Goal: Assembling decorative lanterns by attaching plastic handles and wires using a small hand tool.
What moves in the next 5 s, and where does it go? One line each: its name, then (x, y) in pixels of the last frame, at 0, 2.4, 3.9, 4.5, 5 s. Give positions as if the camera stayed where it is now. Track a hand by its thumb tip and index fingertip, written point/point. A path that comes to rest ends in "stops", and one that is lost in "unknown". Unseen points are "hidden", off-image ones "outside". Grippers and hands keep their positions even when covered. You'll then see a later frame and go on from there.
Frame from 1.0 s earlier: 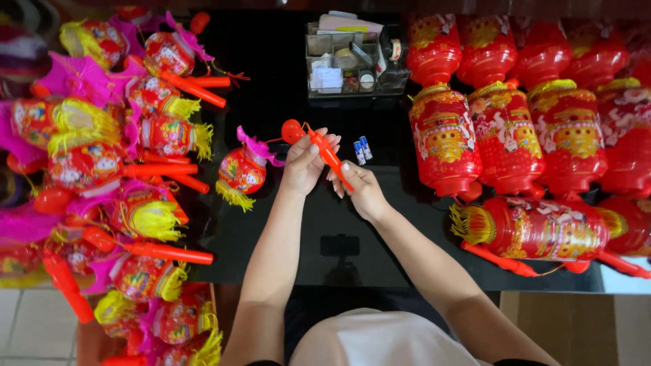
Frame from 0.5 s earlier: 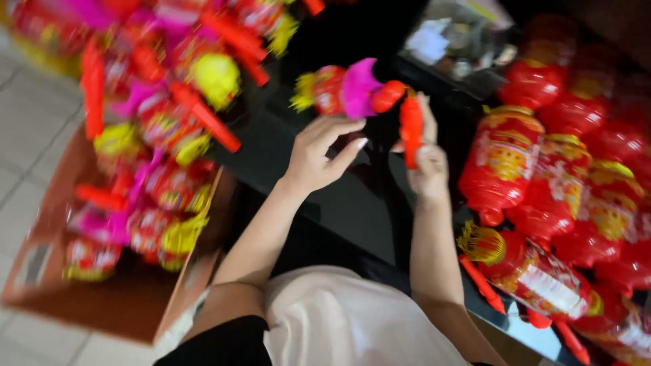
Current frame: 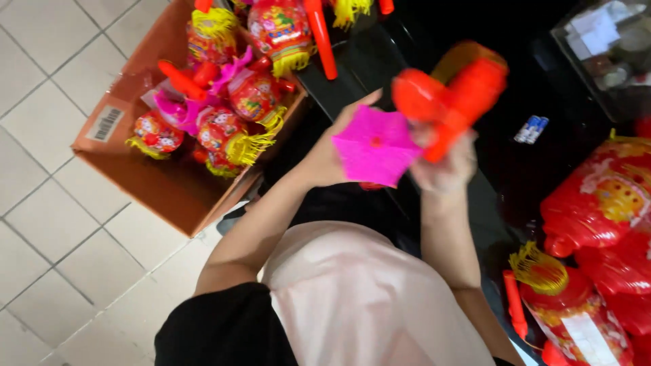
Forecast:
small red lantern with pink roof: (376, 148) (168, 92) stops
small red lantern with pink roof: hidden hidden (567, 122) (574, 99) (529, 51)
red plastic lantern handle tube: hidden hidden hidden (572, 150) (583, 157)
right hand: (458, 141)/(445, 109) (516, 120)/(570, 104) (642, 139)/outside outside (571, 116)/(612, 72)

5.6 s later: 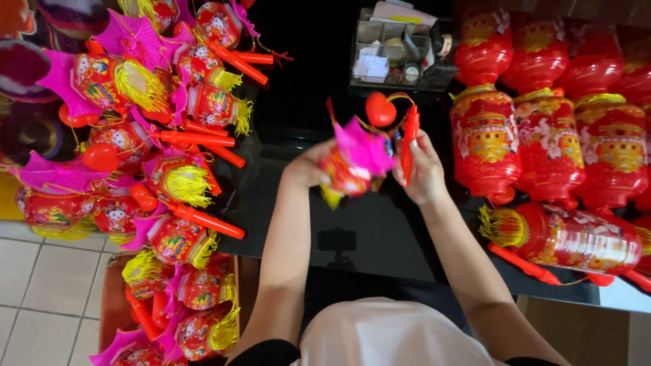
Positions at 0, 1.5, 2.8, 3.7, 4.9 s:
small red lantern with pink roof: (351, 165) (311, 154) (299, 157) (287, 163) (287, 163)
red plastic lantern handle tube: (409, 150) (395, 163) (391, 151) (388, 146) (389, 144)
left hand: (330, 181)/(357, 142) (319, 146)/(309, 132) (382, 141)/(381, 129) (367, 126)/(367, 119) (366, 121)/(365, 116)
right hand: (413, 140)/(405, 127) (397, 150)/(381, 152) (386, 158)/(391, 144) (396, 151)/(391, 162) (392, 151)/(398, 138)

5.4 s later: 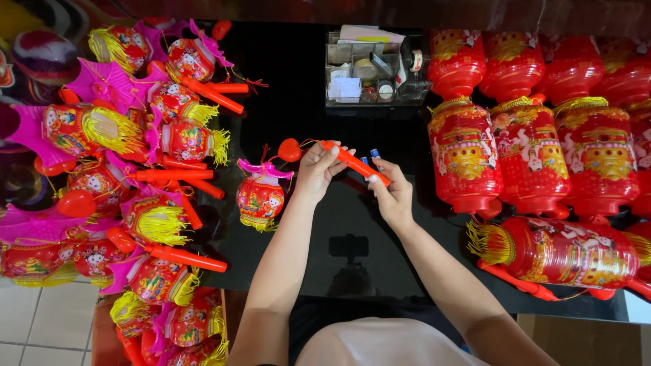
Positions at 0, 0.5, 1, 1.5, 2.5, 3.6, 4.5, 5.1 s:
red plastic lantern handle tube: (364, 169) (365, 164) (352, 163) (339, 170) (344, 174) (347, 180) (345, 183) (347, 177)
blue and white battery: (363, 162) (363, 162) (363, 162) (363, 162) (376, 153) (370, 155) (373, 162) hidden
blue and white battery: (375, 157) (375, 157) (375, 157) (375, 157) (387, 157) (389, 157) (396, 155) (389, 159)
left hand: (339, 147)/(340, 141) (335, 145)/(337, 140) (342, 154)/(333, 151) (341, 152)/(332, 153) (350, 157)/(339, 158) (357, 168)/(342, 162) (359, 175)/(342, 167) (358, 166)/(340, 162)
right hand: (370, 175)/(372, 161) (372, 173)/(373, 162) (362, 179)/(365, 163) (358, 164)/(371, 142) (374, 152)/(374, 147) (374, 157)/(377, 150) (381, 151)/(386, 149) (378, 154)/(376, 173)

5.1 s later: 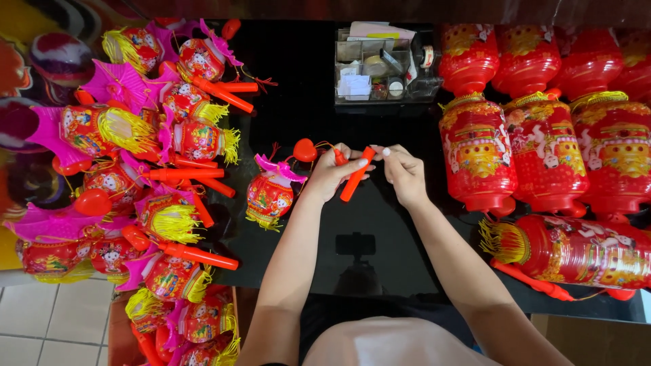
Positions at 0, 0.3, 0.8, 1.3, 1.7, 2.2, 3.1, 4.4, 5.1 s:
small red lantern with pink roof: (271, 195) (270, 195) (271, 192) (272, 193) (272, 191) (271, 192) (259, 206) (267, 187) (267, 187)
red plastic lantern handle tube: (357, 174) (361, 176) (367, 181) (364, 185) (365, 190) (361, 180) (350, 162) (360, 165) (361, 162)
blue and white battery: (399, 156) (396, 158) (396, 147) (395, 157) (390, 167) hidden hidden hidden hidden
left hand: (368, 163)/(350, 159) (367, 166)/(349, 159) (377, 176)/(357, 165) (376, 178)/(357, 166) (378, 188)/(360, 172) (375, 174)/(355, 165) (324, 135)/(325, 140) (342, 141)/(341, 128) (341, 142)/(339, 132)
right hand: (388, 150)/(385, 170) (395, 158)/(397, 132) (397, 143)/(393, 141) (383, 159)/(385, 151) (390, 157)/(389, 160) (378, 163)/(376, 146) (359, 172)/(352, 158) (358, 176)/(366, 163) (358, 171)/(361, 162)

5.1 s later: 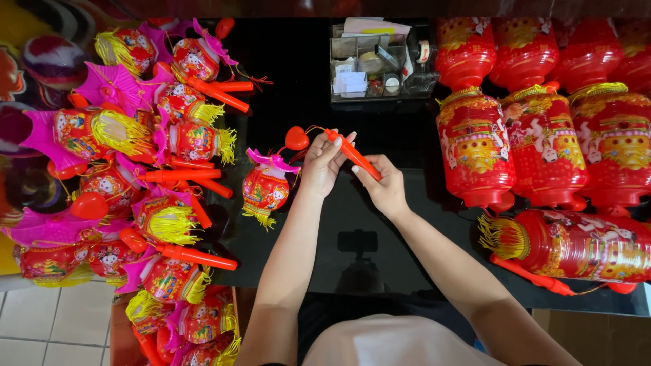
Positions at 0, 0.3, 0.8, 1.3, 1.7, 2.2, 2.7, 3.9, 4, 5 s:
left hand: (340, 140)/(337, 131) (341, 141)/(339, 129) (343, 142)/(343, 127) (342, 143)/(346, 131) (346, 146)/(347, 130) (349, 147)/(347, 131) (350, 147)/(348, 130) (354, 151)/(352, 134) stops
right hand: (357, 169)/(360, 160) (360, 166)/(362, 164) (356, 171)/(363, 157) (364, 163)/(357, 159) (358, 169)/(365, 159) (356, 172)/(365, 156) (367, 159)/(361, 152) (365, 160)/(357, 160) (367, 159)/(356, 162) (361, 165)/(362, 154)

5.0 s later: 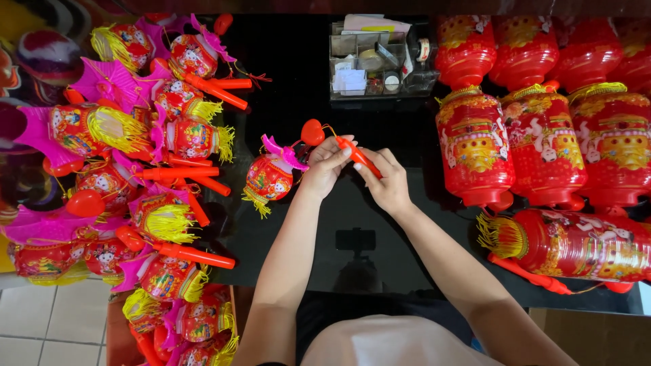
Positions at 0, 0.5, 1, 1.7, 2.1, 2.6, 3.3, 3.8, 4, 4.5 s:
small red lantern with pink roof: (271, 176) (272, 167) (275, 164) (276, 164) (275, 164) (275, 164) (278, 164) (284, 157) (297, 156) (338, 149)
red plastic lantern handle tube: (364, 162) (365, 178) (364, 173) (364, 171) (363, 171) (363, 171) (370, 176) (380, 176) (382, 178) (370, 169)
left hand: (350, 150)/(350, 136) (348, 156)/(357, 133) (355, 155)/(359, 141) (357, 155)/(362, 145) (357, 154)/(359, 149) (357, 154)/(360, 148) (363, 150)/(368, 141) (360, 171)/(341, 145) (315, 172)/(277, 122) (327, 143)/(329, 139)
right hand: (359, 163)/(360, 151) (369, 163)/(361, 181) (366, 160)/(352, 172) (364, 159)/(357, 176) (364, 159)/(357, 176) (364, 160)/(355, 175) (366, 157)/(357, 167) (372, 155)/(365, 163) (375, 154)/(365, 168) (379, 148)/(373, 159)

